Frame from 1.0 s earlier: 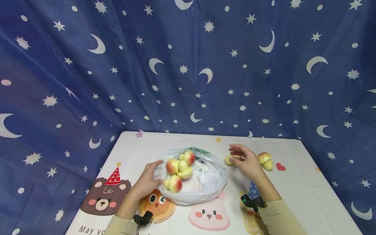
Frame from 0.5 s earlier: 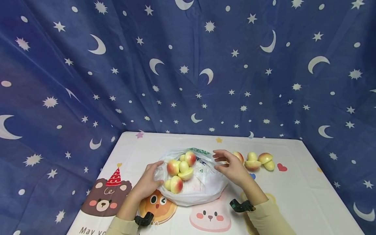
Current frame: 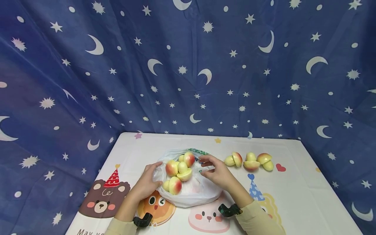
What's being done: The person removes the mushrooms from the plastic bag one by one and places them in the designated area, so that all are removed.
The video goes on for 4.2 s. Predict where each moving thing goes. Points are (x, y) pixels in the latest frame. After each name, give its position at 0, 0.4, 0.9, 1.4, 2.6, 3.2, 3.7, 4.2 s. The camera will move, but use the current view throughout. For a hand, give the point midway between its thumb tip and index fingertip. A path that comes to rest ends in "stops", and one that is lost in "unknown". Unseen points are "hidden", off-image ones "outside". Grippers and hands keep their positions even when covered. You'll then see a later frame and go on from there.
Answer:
yellow toy mushroom with red cap: (184, 172) (184, 172) (184, 172) (184, 172) (185, 171) (190, 169) (200, 164) (214, 159)
right hand: (199, 165) (194, 167) (189, 167) (185, 170) (186, 170) (191, 168) (201, 164) (216, 159)

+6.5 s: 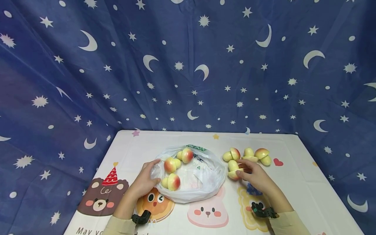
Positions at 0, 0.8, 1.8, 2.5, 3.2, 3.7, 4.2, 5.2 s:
right hand: (235, 167) (238, 164) (236, 160) (226, 157) (208, 161) (196, 165) (185, 170) (176, 177)

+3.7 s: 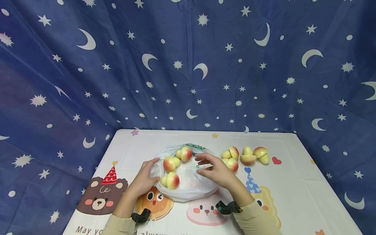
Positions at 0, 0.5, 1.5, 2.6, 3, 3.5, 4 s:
yellow toy mushroom with red cap: (171, 181) (171, 181) (170, 180) (171, 180) (173, 179) (179, 176) (185, 174)
right hand: (195, 164) (185, 169) (175, 176) (170, 178) (172, 177) (178, 174) (186, 173)

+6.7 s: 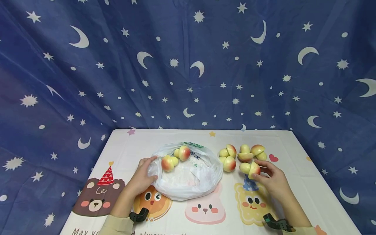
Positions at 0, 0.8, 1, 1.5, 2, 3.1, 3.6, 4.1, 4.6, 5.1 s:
right hand: (252, 167) (248, 167) (248, 167) (248, 166) (252, 164) (247, 154) (222, 157) (212, 156) (199, 157) (187, 161)

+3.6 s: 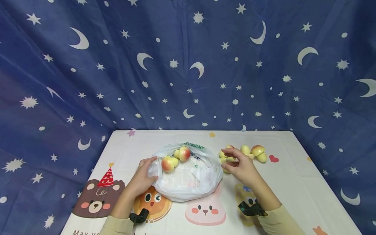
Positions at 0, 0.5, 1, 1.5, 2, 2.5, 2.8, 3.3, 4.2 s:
right hand: (222, 157) (212, 157) (199, 158) (187, 162) (180, 161) (173, 161) (170, 161) (167, 162) (166, 167)

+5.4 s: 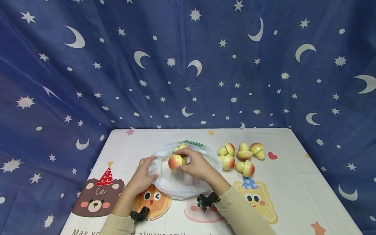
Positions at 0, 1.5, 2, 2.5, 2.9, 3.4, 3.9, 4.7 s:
yellow toy mushroom with red cap: (176, 162) (205, 155) (216, 153) (229, 154) (242, 155) (254, 158) (261, 159) (264, 162)
right hand: (175, 161) (205, 154) (217, 152) (230, 151) (243, 152) (255, 155) (262, 156) (265, 159)

